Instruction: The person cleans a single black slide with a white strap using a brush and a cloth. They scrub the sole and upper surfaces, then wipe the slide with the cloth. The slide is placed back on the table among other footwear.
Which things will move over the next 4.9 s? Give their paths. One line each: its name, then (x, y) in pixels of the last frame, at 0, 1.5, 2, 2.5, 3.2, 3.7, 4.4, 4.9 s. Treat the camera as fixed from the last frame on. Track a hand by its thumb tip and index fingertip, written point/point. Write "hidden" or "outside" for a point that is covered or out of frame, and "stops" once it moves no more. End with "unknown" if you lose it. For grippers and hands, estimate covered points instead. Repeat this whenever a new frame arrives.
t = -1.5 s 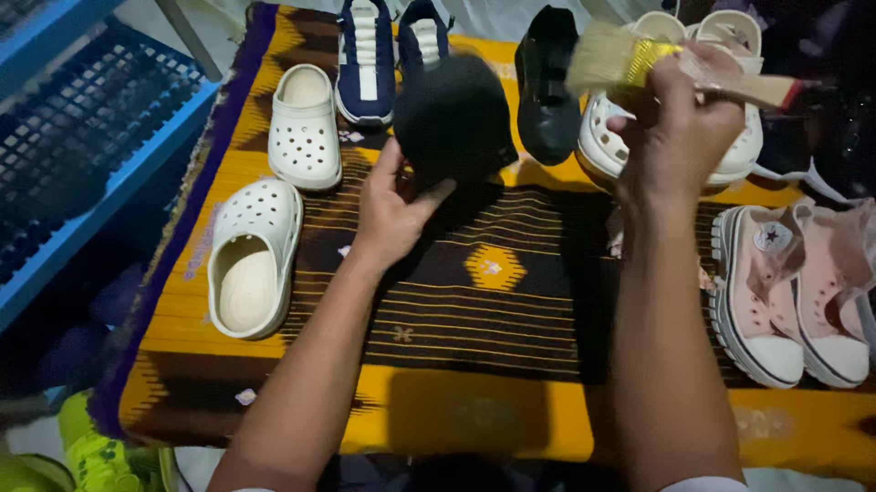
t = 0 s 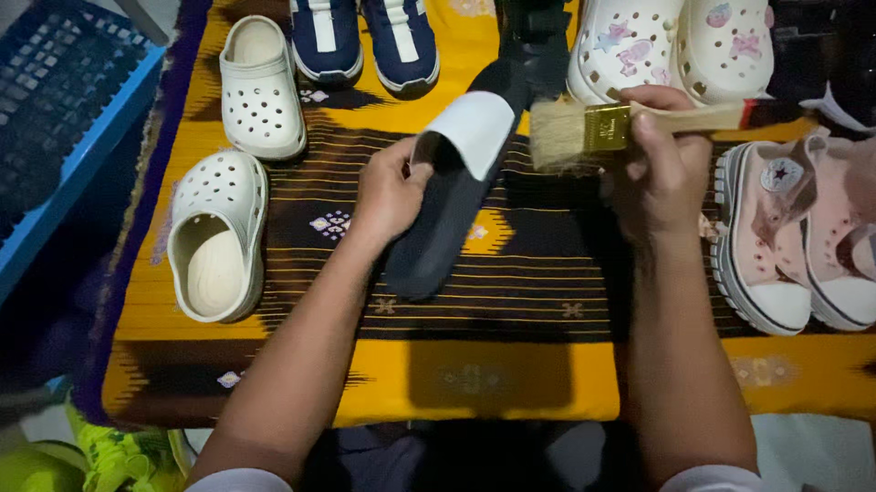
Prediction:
black slide with white strap: (456, 178) (464, 190) (456, 170) (447, 171) (448, 191) (422, 175) (438, 177) (443, 175)
wooden-handled paintbrush: (650, 123) (460, 335) (544, 262) (468, 356) (626, 155) (601, 178) (610, 169) (633, 160)
left hand: (429, 165)/(432, 143) (469, 155)/(469, 119) (452, 138)/(449, 101) (443, 132)/(432, 100) (453, 168)/(455, 155) (442, 186)/(442, 172) (434, 210)/(443, 198) (434, 199)/(451, 163)
right hand: (636, 117)/(628, 98) (447, 340)/(427, 320) (516, 242)/(511, 219) (454, 349)/(423, 335) (591, 151)/(598, 126) (573, 175)/(577, 160) (578, 169)/(579, 164) (611, 147)/(608, 135)

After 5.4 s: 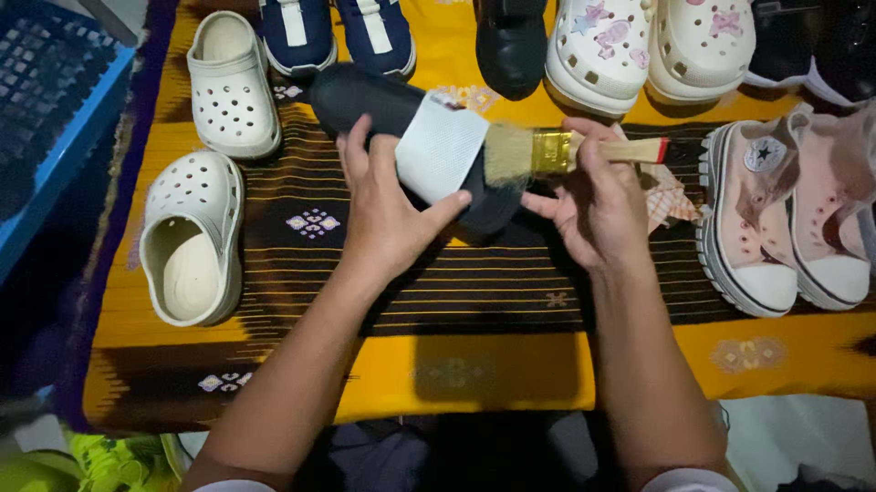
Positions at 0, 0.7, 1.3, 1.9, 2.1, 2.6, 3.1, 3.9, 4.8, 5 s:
black slide with white strap: (418, 144) (413, 138) (465, 127) (456, 141) (455, 136) (462, 146) (470, 193) (463, 217) (457, 218) (456, 221)
wooden-handled paintbrush: (589, 150) (614, 145) (607, 144) (565, 136) (566, 175) (540, 218) (558, 241) (608, 225) (679, 224) (613, 228)
left hand: (459, 201)/(394, 143) (421, 192)/(374, 120) (417, 194)/(417, 108) (424, 268)/(407, 200) (405, 243)/(413, 202) (407, 252)/(417, 213) (427, 273)/(413, 231) (384, 274)/(397, 243) (405, 263)/(374, 234) (405, 264)/(374, 239)
right hand: (591, 139)/(569, 121) (625, 136)/(604, 111) (592, 142)/(590, 117) (531, 135)/(542, 112) (522, 177)/(537, 158) (496, 216)/(509, 191) (510, 238)/(524, 215) (566, 209)/(585, 194) (636, 202)/(658, 188) (567, 226)/(581, 205)

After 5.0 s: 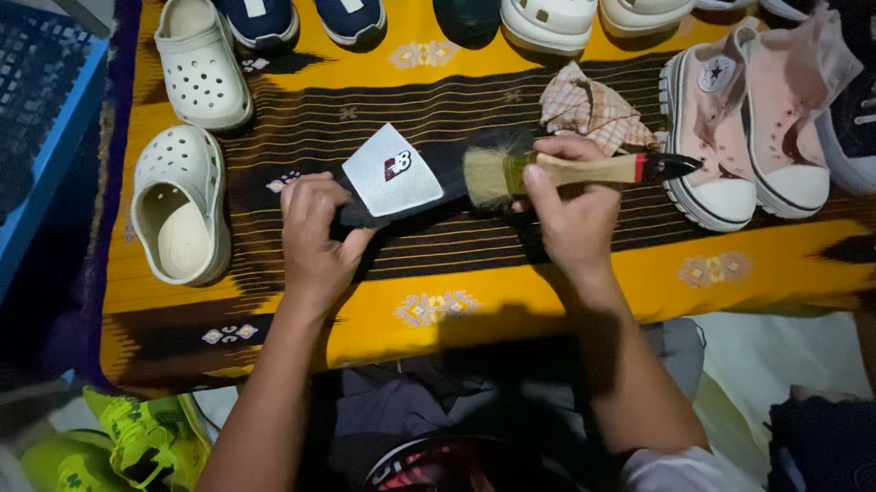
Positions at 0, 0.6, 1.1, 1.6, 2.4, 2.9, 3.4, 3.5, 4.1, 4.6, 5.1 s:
black slide with white strap: (427, 178) (412, 120) (397, 91) (399, 88) (411, 108) (410, 106) (412, 106) (414, 109) (416, 115) stops
wooden-handled paintbrush: (578, 171) (613, 103) (560, 39) (528, 78) (514, 93) (516, 95) (508, 101) (526, 86) (564, 71) (557, 74) (568, 73)
left hand: (382, 224)/(348, 200) (387, 179)/(350, 174) (383, 160)/(325, 107) (385, 183)/(346, 91) (371, 201)/(385, 123) (381, 173)/(358, 95) (398, 192)/(353, 104) (397, 198)/(356, 109) (389, 197)/(331, 92) (389, 195)/(331, 90) (395, 200)/(329, 86)
right hand: (534, 173)/(545, 151) (595, 89)/(594, 75) (536, 26)/(525, 15) (487, 92)/(506, 54) (475, 116)/(483, 88) (472, 120)/(482, 91) (468, 129)/(475, 101) (484, 104)/(494, 76) (511, 81)/(526, 59) (507, 86)/(523, 58) (506, 85)/(524, 58)

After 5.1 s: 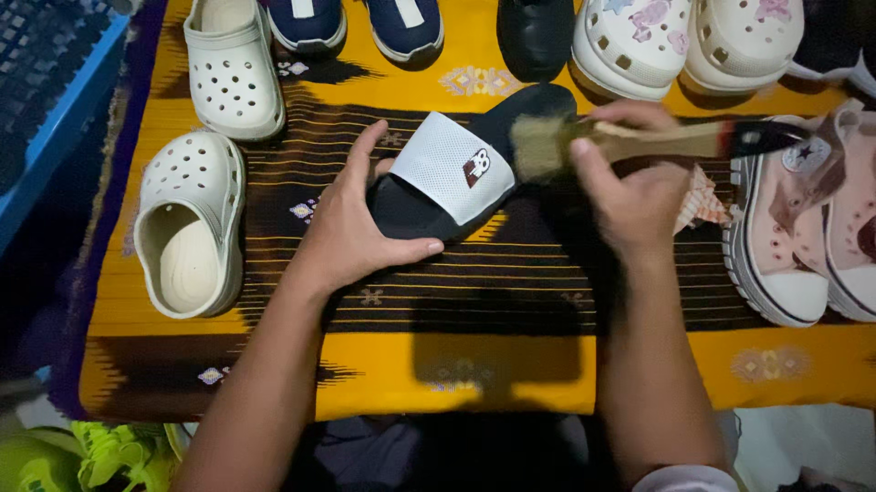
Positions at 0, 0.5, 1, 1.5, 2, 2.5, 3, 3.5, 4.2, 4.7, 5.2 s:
black slide with white strap: (471, 164) (466, 159) (467, 156) (466, 156) (465, 159) (466, 159) (454, 149) (445, 135) (445, 136) (439, 127) (436, 124)
wooden-handled paintbrush: (650, 141) (633, 143) (615, 147) (603, 150) (561, 168) (633, 139) (623, 147) (607, 156) (597, 170) (576, 176) (610, 168)
left hand: (436, 250)/(378, 117) (440, 252)/(378, 112) (438, 253)/(395, 134) (443, 255)/(393, 129) (409, 198)/(393, 147) (403, 195)/(405, 146) (393, 185)/(394, 136) (387, 178)/(383, 126) (388, 181)/(385, 129) (385, 177)/(377, 123) (385, 181)/(366, 108)
right hand: (577, 142)/(602, 115) (567, 147)/(590, 120) (548, 151)/(565, 126) (537, 160)/(555, 133) (502, 190)/(512, 161) (563, 143)/(587, 116) (548, 147)/(566, 130) (539, 151)/(561, 127) (530, 176)/(551, 144) (509, 184)/(525, 154) (539, 172)/(562, 139)

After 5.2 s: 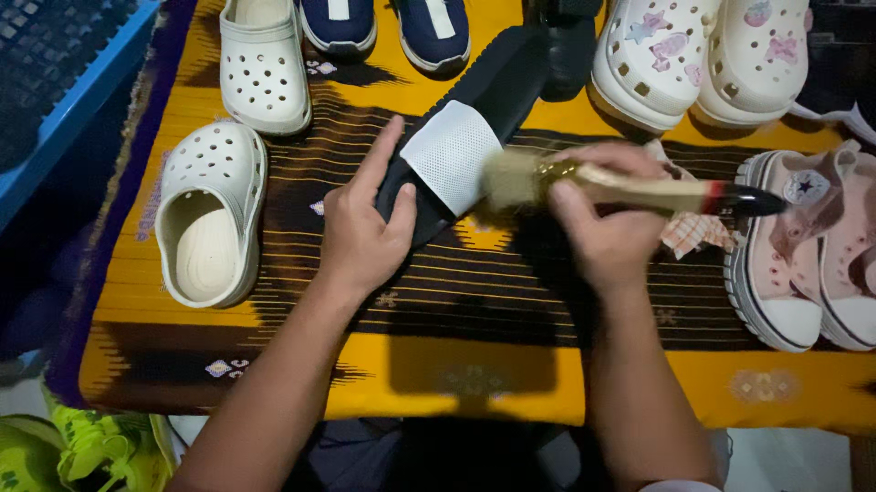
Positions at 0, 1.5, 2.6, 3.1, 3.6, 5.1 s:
black slide with white strap: (463, 137) (455, 124) (485, 148) (498, 151) (500, 153) (477, 153)
wooden-handled paintbrush: (627, 191) (631, 183) (631, 194) (584, 204) (585, 206) (767, 180)
left hand: (408, 188)/(397, 116) (408, 187)/(395, 130) (409, 194)/(429, 142) (407, 198)/(436, 149) (415, 195)/(441, 154) (402, 178)/(399, 129)
right hand: (558, 190)/(583, 160) (572, 166)/(606, 142) (554, 180)/(579, 157) (503, 199)/(526, 170) (503, 204)/(521, 177) (681, 149)/(686, 134)

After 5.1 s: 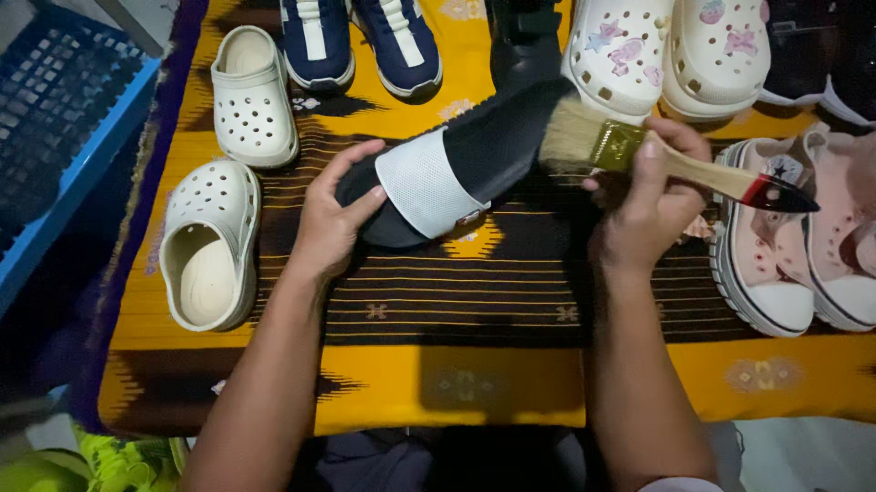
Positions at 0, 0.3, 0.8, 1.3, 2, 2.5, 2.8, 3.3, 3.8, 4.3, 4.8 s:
black slide with white strap: (458, 164) (462, 176) (436, 210) (433, 214) (465, 202) (455, 209) stops
wooden-handled paintbrush: (671, 164) (581, 161) (622, 156) (574, 201) stops
pink checkered cloth: (698, 228) (698, 228) (651, 194) (625, 175) (557, 227) (478, 263) (413, 250) (420, 308) (433, 253) (444, 328) (417, 278)
left hand: (389, 192)/(383, 147) (393, 199)/(392, 159) (350, 197)/(364, 166) (359, 151)/(364, 151) (402, 161)/(382, 171) (421, 163)/(407, 125) (439, 180)/(429, 140) stops
right hand: (645, 144)/(650, 130) (545, 154)/(556, 137) (598, 160)/(610, 165) (598, 182)/(624, 154) (575, 224)/(557, 188) (501, 258)/(486, 217) (456, 234)/(431, 199) (467, 320)/(426, 286) (484, 235)/(456, 209) (491, 330)/(450, 305) (449, 266)/(419, 237)

